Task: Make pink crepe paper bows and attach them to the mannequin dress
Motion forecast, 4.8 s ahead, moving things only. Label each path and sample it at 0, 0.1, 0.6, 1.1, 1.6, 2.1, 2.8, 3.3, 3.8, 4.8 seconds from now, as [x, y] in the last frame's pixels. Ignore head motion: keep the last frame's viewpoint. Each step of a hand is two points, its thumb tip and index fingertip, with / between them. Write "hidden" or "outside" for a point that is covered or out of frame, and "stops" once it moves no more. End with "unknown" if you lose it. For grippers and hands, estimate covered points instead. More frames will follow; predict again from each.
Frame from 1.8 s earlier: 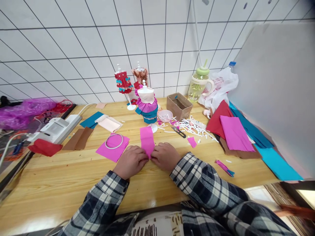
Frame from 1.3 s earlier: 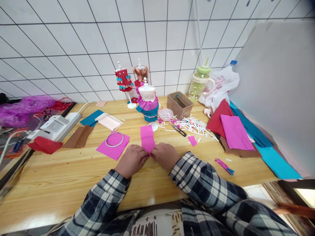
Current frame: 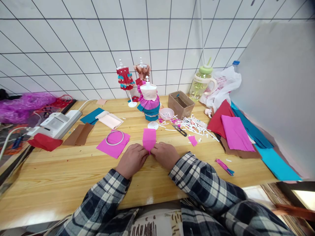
pink crepe paper strip (bow): [149, 140] [149, 140] [147, 141] [148, 142] [148, 143] [147, 143] [148, 146] [148, 148] [150, 152] [152, 152]

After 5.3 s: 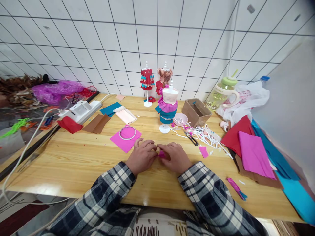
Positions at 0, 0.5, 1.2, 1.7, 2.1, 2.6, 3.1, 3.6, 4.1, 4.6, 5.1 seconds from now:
pink crepe paper strip (bow): [162, 154] [162, 154] [162, 154] [158, 156] [157, 156] [160, 155] [158, 144] [156, 142] [158, 142] [160, 145] [156, 143]
left hand: [156, 154]/[157, 157] [156, 154]/[158, 156] [158, 155]/[159, 155] [159, 156]/[159, 155] [159, 158]/[160, 155] [158, 155]/[159, 156] [155, 148]/[154, 147] [154, 146]/[153, 146] [156, 147]/[155, 148] [155, 148]/[157, 147] [155, 146]/[154, 146]
right hand: [161, 159]/[157, 147] [165, 150]/[164, 145] [162, 157]/[159, 155] [162, 156]/[159, 155] [161, 156]/[159, 155] [163, 155]/[159, 154] [181, 149]/[179, 145] [174, 144]/[173, 144] [158, 147]/[158, 148] [158, 148]/[157, 149] [156, 149]/[157, 147]

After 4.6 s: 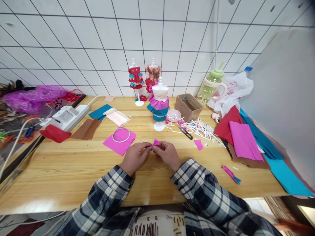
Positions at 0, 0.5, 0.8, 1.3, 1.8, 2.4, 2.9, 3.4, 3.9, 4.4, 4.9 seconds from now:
pink crepe paper strip (bow): [155, 144] [152, 142] [152, 144] [161, 158] [153, 146] [153, 145] [160, 162] [157, 151] stops
left hand: [151, 148]/[152, 147] [150, 145]/[150, 145] [150, 147]/[151, 147] [154, 158]/[157, 159] [152, 149]/[152, 149] [152, 147]/[154, 147] [154, 158]/[157, 161] [153, 152]/[154, 153] stops
right hand: [153, 147]/[153, 148] [151, 148]/[152, 147] [154, 150]/[154, 150] [161, 151]/[160, 153] [155, 151]/[155, 152] [155, 149]/[153, 149] [160, 157]/[157, 159] [157, 147]/[158, 146] [159, 150]/[158, 149] [159, 152]/[157, 152] [156, 153]/[157, 151]

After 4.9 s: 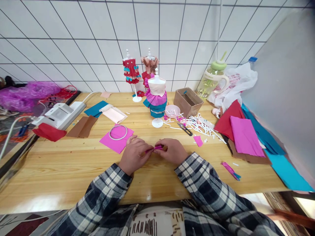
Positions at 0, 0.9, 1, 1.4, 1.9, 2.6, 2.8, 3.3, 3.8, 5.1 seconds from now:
pink crepe paper strip (bow): [157, 148] [152, 149] [152, 149] [152, 149] [155, 147] [152, 148] [153, 147] [154, 146] [158, 139] [156, 138]
black thread snips: [186, 129] [186, 129] [186, 129] [186, 129] [186, 129] [186, 129] [186, 129] [186, 129] [183, 125] [161, 138]
left hand: [152, 150]/[153, 149] [154, 149]/[154, 151] [153, 149]/[154, 151] [152, 148]/[153, 151] [152, 147]/[153, 150] [151, 149]/[154, 147] [152, 148]/[153, 147] [151, 147]/[153, 147] [162, 137]/[162, 137] [159, 138]/[159, 136]
right hand: [154, 151]/[155, 148] [155, 150]/[152, 149] [156, 150]/[152, 150] [155, 150]/[152, 149] [155, 149]/[153, 144] [154, 150]/[152, 146] [155, 147]/[154, 146] [156, 146]/[154, 146] [182, 129]/[184, 127] [162, 139]/[163, 142]

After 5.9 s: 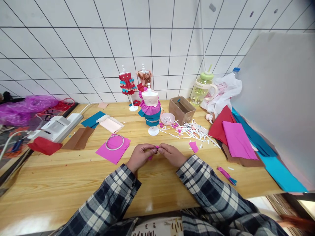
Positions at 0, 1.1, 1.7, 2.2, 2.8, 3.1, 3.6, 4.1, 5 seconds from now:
pink crepe paper strip (bow): [155, 151] [154, 146] [154, 149] [150, 141] [153, 143] [156, 144] [155, 147] [151, 146] [155, 146]
black thread snips: hidden [166, 145] [165, 145] [158, 145] [157, 147] [160, 145] [166, 141] [171, 137] [179, 140]
left hand: [158, 150]/[158, 151] [156, 148]/[157, 141] [157, 148]/[157, 148] [151, 141]/[151, 142] [154, 144]/[155, 143] [156, 147]/[157, 147] [156, 147]/[157, 148] [153, 142]/[153, 137] [157, 146]/[156, 145]
right hand: [158, 148]/[159, 154] [159, 146]/[158, 144] [158, 147]/[158, 146] [159, 145]/[159, 149] [158, 146]/[157, 151] [157, 147]/[156, 151] [157, 147]/[156, 153] [167, 138]/[166, 134] [158, 145]/[157, 146]

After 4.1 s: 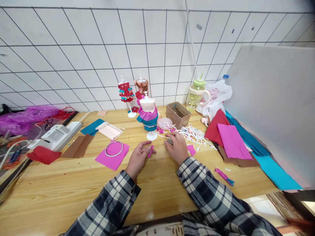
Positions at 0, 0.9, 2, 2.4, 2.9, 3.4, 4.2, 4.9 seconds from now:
pink crepe paper strip (bow): [151, 151] [155, 151] [154, 151] [154, 152] [155, 150] [156, 148] [153, 150] [152, 154]
black thread snips: [169, 141] [177, 143] stops
left hand: [152, 146]/[152, 142] [156, 150]/[155, 150] [152, 149]/[150, 143] [155, 150]/[150, 145] [157, 155]/[153, 146] [151, 147]/[149, 142] [153, 152]/[151, 143] [157, 156]/[154, 146]
right hand: [165, 142]/[165, 138] [157, 150]/[156, 150] [157, 150]/[158, 151] [156, 151]/[156, 149] [158, 149]/[159, 148] [158, 147]/[159, 147] [156, 153]/[158, 153] [155, 157]/[156, 158]

